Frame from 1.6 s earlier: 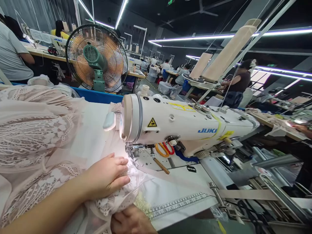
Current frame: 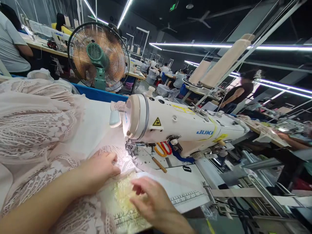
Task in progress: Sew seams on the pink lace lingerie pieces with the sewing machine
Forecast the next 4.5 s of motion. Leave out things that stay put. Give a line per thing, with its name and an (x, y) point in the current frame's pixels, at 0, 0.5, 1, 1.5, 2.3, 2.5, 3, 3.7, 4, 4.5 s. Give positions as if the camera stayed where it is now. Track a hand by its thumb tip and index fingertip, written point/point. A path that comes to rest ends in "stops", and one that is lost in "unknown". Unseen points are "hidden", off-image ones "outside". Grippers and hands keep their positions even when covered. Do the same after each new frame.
pink lace bra: (97, 192) (99, 192) (100, 195) (102, 191) (103, 183) (103, 182) (103, 175) (106, 170) (109, 172) (111, 171)
left hand: (106, 176)/(113, 180) (104, 175)/(114, 179) (121, 186)/(120, 186) (124, 198)/(124, 186) (119, 172)/(126, 166) (120, 170)/(126, 165) (118, 156)/(123, 154) (124, 185)/(125, 184) (121, 154)/(113, 156) (109, 165)/(120, 161)
right hand: (131, 203)/(126, 187) (135, 190)/(133, 182) (132, 216)/(132, 192) (128, 209)/(129, 185) (131, 174)/(129, 161) (129, 175)/(129, 162) (122, 173)/(128, 155) (137, 186)/(135, 189) (130, 183)/(132, 156) (128, 185)/(122, 178)

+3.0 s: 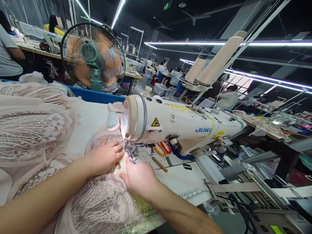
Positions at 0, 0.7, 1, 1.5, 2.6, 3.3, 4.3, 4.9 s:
pink lace bra: (102, 179) (105, 174) (109, 176) (110, 174) (110, 174) (112, 172) (112, 170) (113, 167)
left hand: (117, 159)/(123, 156) (125, 188)/(126, 188) (120, 156)/(113, 159) (108, 169)/(119, 164) (115, 166)/(123, 159) unknown
right hand: (123, 175)/(128, 157) (138, 188)/(136, 192) (131, 185)/(132, 158) (129, 188)/(122, 180) (136, 191)/(124, 175) (135, 185)/(125, 173) (135, 176)/(130, 172) (134, 173)/(129, 169)

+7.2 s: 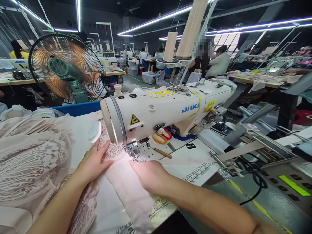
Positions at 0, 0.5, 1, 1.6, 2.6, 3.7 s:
pink lace bra: (118, 161) (113, 156) (112, 154) (108, 148) (104, 141) (118, 231)
left hand: (110, 158)/(109, 144) (131, 189)/(134, 171) (133, 190)/(140, 179) (130, 187)/(133, 176) (122, 169)/(126, 157) outside
right hand: (145, 180)/(130, 162) (154, 188)/(142, 184) (158, 186)/(147, 184) (148, 180)/(134, 167) (143, 185)/(133, 170) outside

